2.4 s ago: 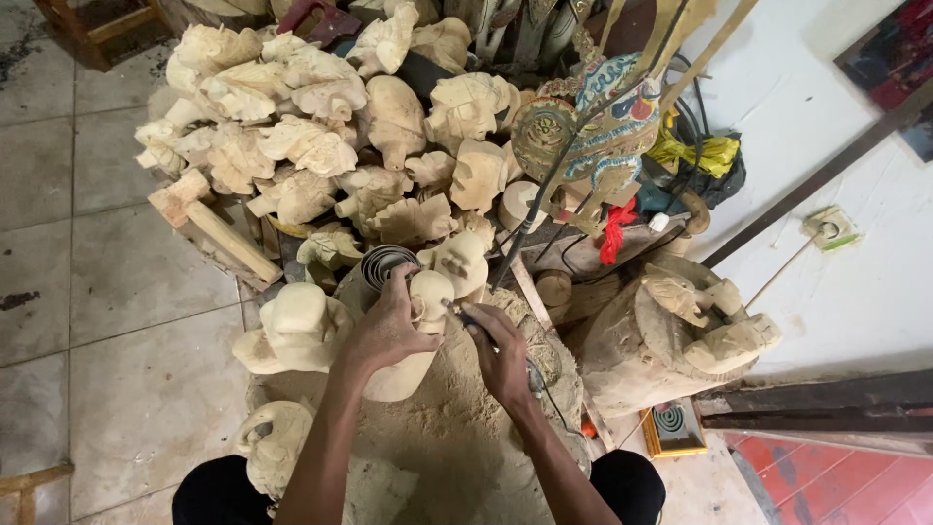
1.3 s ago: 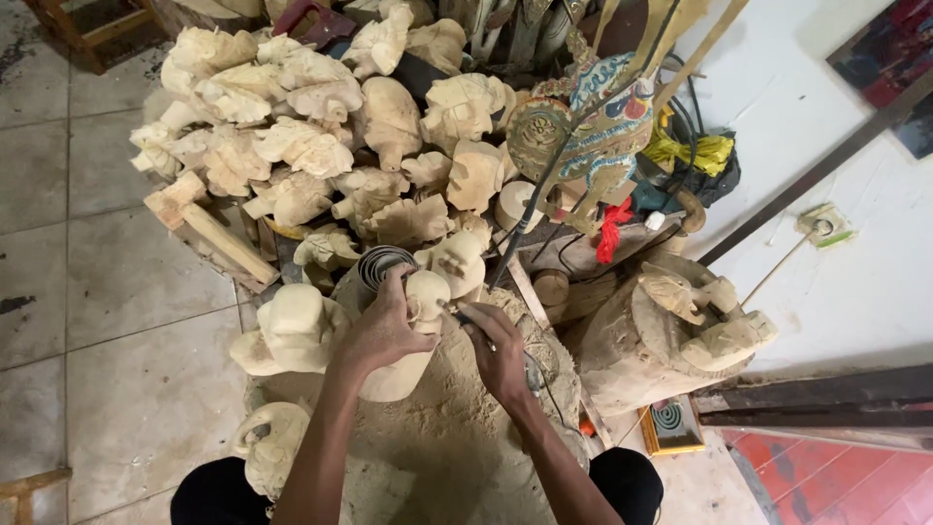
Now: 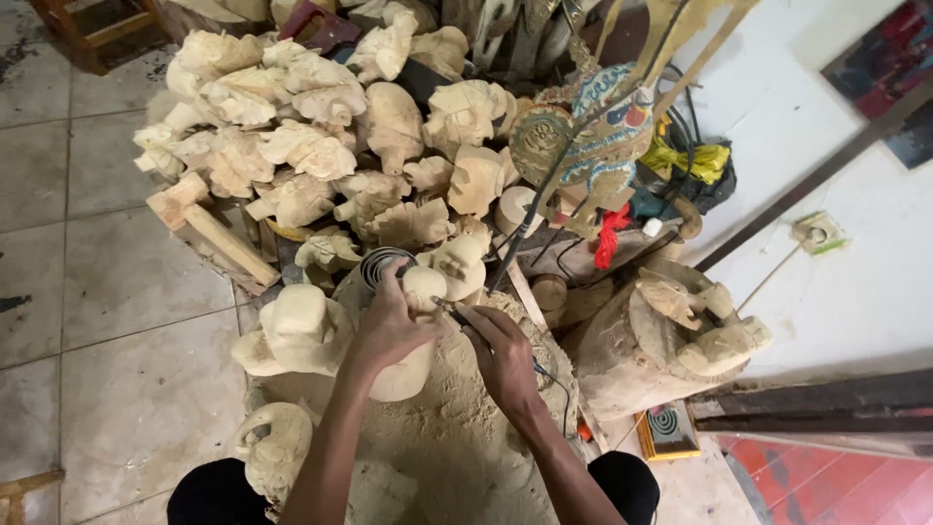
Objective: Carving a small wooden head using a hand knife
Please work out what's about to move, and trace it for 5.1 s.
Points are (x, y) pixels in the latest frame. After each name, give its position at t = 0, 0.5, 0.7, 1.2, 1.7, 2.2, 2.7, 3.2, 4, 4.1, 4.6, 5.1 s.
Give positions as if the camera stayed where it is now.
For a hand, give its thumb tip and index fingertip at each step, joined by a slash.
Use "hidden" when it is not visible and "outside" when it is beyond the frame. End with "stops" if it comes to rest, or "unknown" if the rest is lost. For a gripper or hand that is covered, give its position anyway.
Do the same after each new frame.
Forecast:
left hand: (447, 327)/(410, 265) (440, 323)/(415, 261) (445, 330)/(427, 260) (442, 333)/(423, 261) (452, 334)/(422, 256) stops

